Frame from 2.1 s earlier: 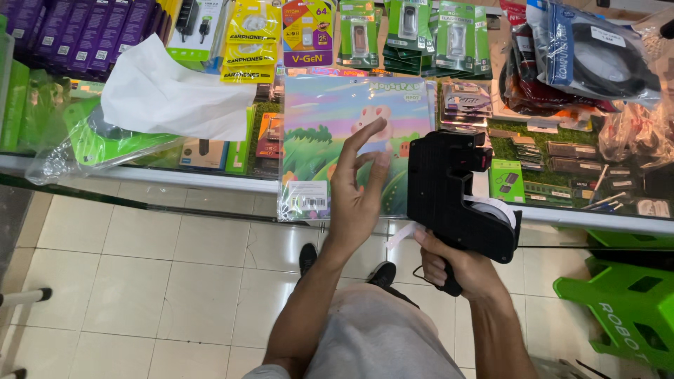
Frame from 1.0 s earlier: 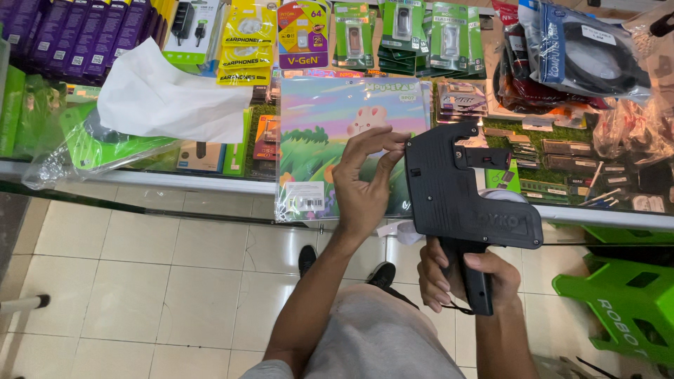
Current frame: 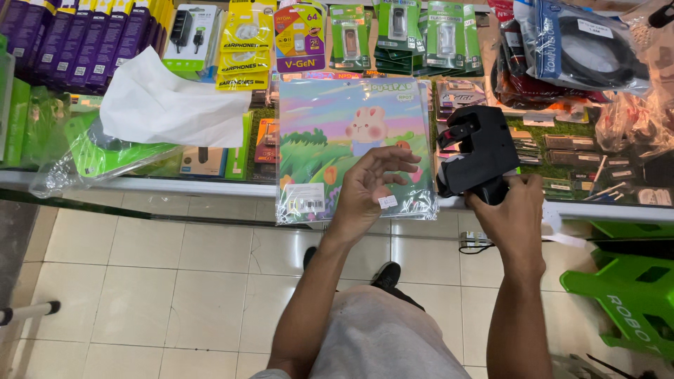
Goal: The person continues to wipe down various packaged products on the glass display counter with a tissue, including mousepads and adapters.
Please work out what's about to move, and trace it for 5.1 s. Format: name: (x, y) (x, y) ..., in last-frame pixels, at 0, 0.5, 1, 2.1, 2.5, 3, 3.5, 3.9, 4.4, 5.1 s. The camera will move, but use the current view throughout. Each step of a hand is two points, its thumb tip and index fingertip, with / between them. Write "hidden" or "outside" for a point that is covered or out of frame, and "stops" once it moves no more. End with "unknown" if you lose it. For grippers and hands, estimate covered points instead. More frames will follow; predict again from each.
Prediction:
packaged bunny mousepad: (353, 149) (353, 149) (353, 149) (353, 149) (353, 149) (355, 147) (340, 159) (318, 182) (338, 179) (342, 182)
small white price sticker: (388, 201) (379, 205) (346, 186) hidden hidden hidden hidden hidden hidden hidden
left hand: (386, 205)/(407, 155) (377, 208)/(391, 149) (349, 185)/(346, 125) (326, 145)/(313, 106) (338, 162)/(326, 115) (351, 198)/(285, 161) (317, 180)/(261, 155) (276, 211)/(239, 188) (291, 197)/(244, 177) (378, 193)/(348, 157)
right hand: (467, 200)/(497, 194) (456, 191)/(465, 174) (349, 191)/(350, 181) (313, 98)/(312, 76) (414, 173)/(444, 139) (400, 224)/(416, 204) (397, 226)/(412, 196) (391, 252)/(408, 206) (448, 228)/(455, 196) (465, 203)/(493, 196)

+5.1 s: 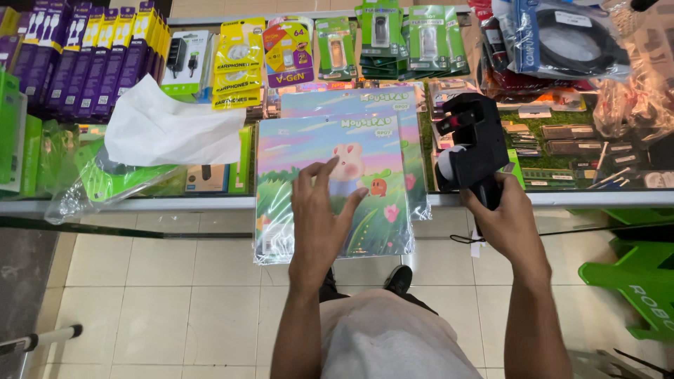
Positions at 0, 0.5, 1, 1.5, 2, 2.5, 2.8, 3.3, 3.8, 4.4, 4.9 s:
black price label gun: (476, 147) (451, 162) (446, 165) (460, 183) (454, 184) (473, 150) (462, 146) (465, 146) stops
small white price sticker: hidden hidden hidden hidden (410, 127) (366, 144) (369, 161) (367, 180) (358, 189) (313, 169) (301, 102)
left hand: (368, 197)/(337, 164) (423, 163)/(416, 123) (402, 162)/(390, 126) (406, 142)/(408, 116) (402, 139)/(406, 134) (358, 144)/(359, 125) (374, 161)/(384, 138) (380, 180)/(378, 140) (359, 194)/(349, 138) (314, 180)/(295, 135) (309, 152)/(293, 107)
right hand: (458, 201)/(487, 192) (408, 197)/(424, 180) (414, 197)/(423, 205) (440, 238)/(439, 246) (445, 245)/(441, 254) (460, 208)/(479, 198) (452, 195)/(480, 183) (454, 196)/(488, 175) (367, 199)/(363, 186) (318, 179)/(318, 176) (305, 108)/(308, 107)

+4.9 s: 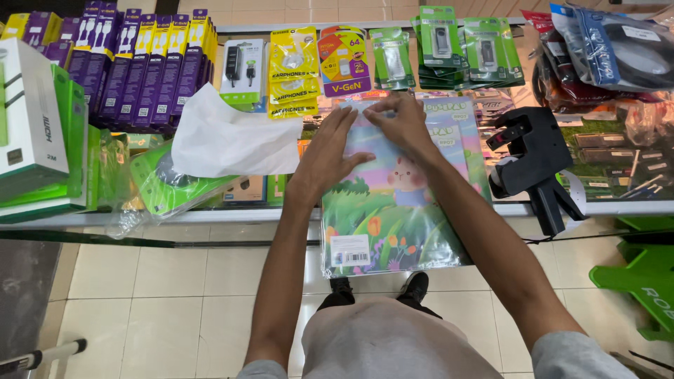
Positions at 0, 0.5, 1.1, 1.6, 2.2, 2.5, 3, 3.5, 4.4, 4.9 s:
packaged bunny mousepad: (394, 197) (394, 197) (397, 200) (409, 186) (408, 205) (406, 190) stops
packaged bunny mousepad: (448, 112) (448, 112) (448, 112) (432, 107) hidden hidden hidden hidden hidden hidden
large white tissue: (232, 139) (232, 139) (232, 139) (232, 139) (232, 139) (232, 139) (241, 137) (328, 150) (427, 186) (439, 191)
small crumpled white tissue: hidden hidden hidden hidden hidden hidden hidden (255, 149) (228, 143) (468, 204)
left hand: (375, 162)/(358, 117) (378, 159)/(365, 124) (342, 241)/(302, 216) (360, 223)/(334, 202) (353, 226)/(344, 264) (345, 215)/(333, 256) (211, 151)/(172, 128) (360, 199)/(379, 174) (261, 156)/(259, 145) (435, 218)/(426, 189)
right hand: (368, 118)/(369, 116) (367, 117)/(369, 114) (463, 229)/(468, 207) (462, 239)/(464, 216) (465, 238)/(476, 203) (466, 227)/(470, 200) (478, 241)/(481, 212) (464, 235)/(433, 197) (471, 194)/(449, 179) (488, 191)/(449, 174)

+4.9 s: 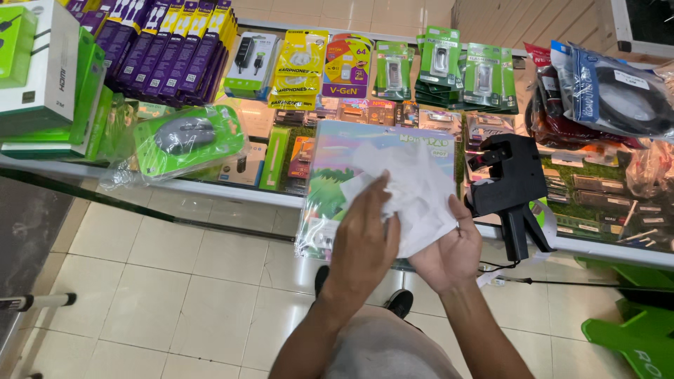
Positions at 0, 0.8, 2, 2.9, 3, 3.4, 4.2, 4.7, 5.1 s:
packaged bunny mousepad: (371, 189) (371, 189) (371, 189) (371, 189) (371, 189) (371, 189) (381, 185) stops
large white tissue: (409, 195) (421, 187) (359, 132) (394, 144) (420, 144) (390, 173) (417, 143) (418, 138) (431, 136)
left hand: (394, 216)/(389, 186) (434, 246)/(437, 237) (336, 196)/(322, 162) (335, 197)/(318, 162) (335, 198)/(317, 163) (354, 196)/(316, 165) (357, 190)/(313, 163) (333, 173)/(319, 161) (318, 172)/(319, 155)
right hand: (451, 201)/(420, 180) (440, 209)/(426, 194) (352, 173)/(351, 144) (378, 180)/(383, 153) (399, 177)/(413, 153) (372, 216)/(381, 183) (394, 179)/(408, 154) (396, 177)/(408, 152) (409, 179)/(426, 145)

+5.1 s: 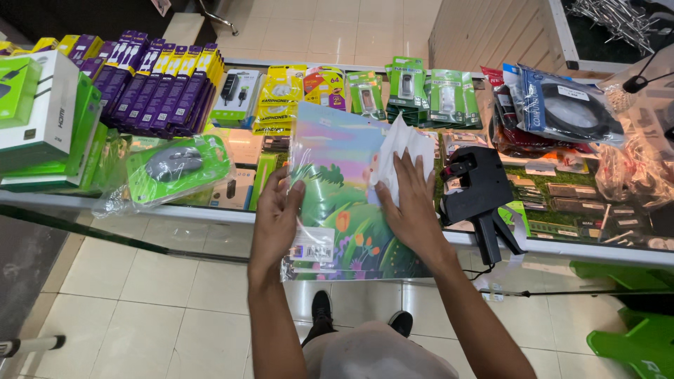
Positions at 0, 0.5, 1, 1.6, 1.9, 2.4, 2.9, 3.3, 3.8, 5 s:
packaged bunny mousepad: (356, 195) (469, 96) (328, 89) (323, 99) (285, 125) (223, 137) (154, 154) (126, 182) (142, 161) (446, 136)
packaged bunny mousepad: hidden hidden (394, 152) (349, 185) (337, 189) (308, 193) (248, 180) (228, 179) (252, 177) hidden
large white tissue: (400, 153) (496, 101) (477, 118) (462, 132) (425, 136) (440, 134) (436, 138) (437, 139) (429, 145) (460, 14)
left hand: (296, 190)/(297, 175) (414, 204)/(426, 174) (410, 235)/(433, 228) (294, 225)/(309, 205) (297, 237)/(305, 215) (246, 240)/(248, 217) (197, 236)/(201, 215) (188, 233)/(194, 217) (217, 238)/(205, 212) (378, 213)/(382, 186)
right hand: (381, 192)/(395, 161) (496, 161)/(437, 167) (454, 129)/(443, 131) (418, 152)/(429, 153) (431, 151)/(427, 137) (429, 130)/(429, 128) (441, 129)/(437, 130) (443, 126)/(441, 129) (426, 140)/(424, 147) (456, 80)/(473, 93)

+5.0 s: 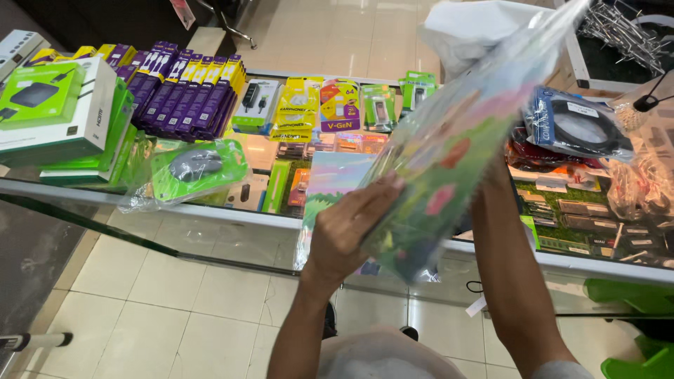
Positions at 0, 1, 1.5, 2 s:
packaged bunny mousepad: (458, 147) (473, 230) (444, 224) (383, 237)
packaged bunny mousepad: hidden (379, 118) (405, 99) (376, 147)
large white tissue: (474, 34) (493, 110) (516, 116) (483, 112)
left hand: (391, 217)/(396, 191) (438, 287)/(441, 273) (408, 281)/(409, 277) (366, 281)/(369, 282)
right hand: (469, 95)/(486, 107) (454, 282)/(428, 269) (425, 276)/(442, 258) (500, 106)/(479, 98)

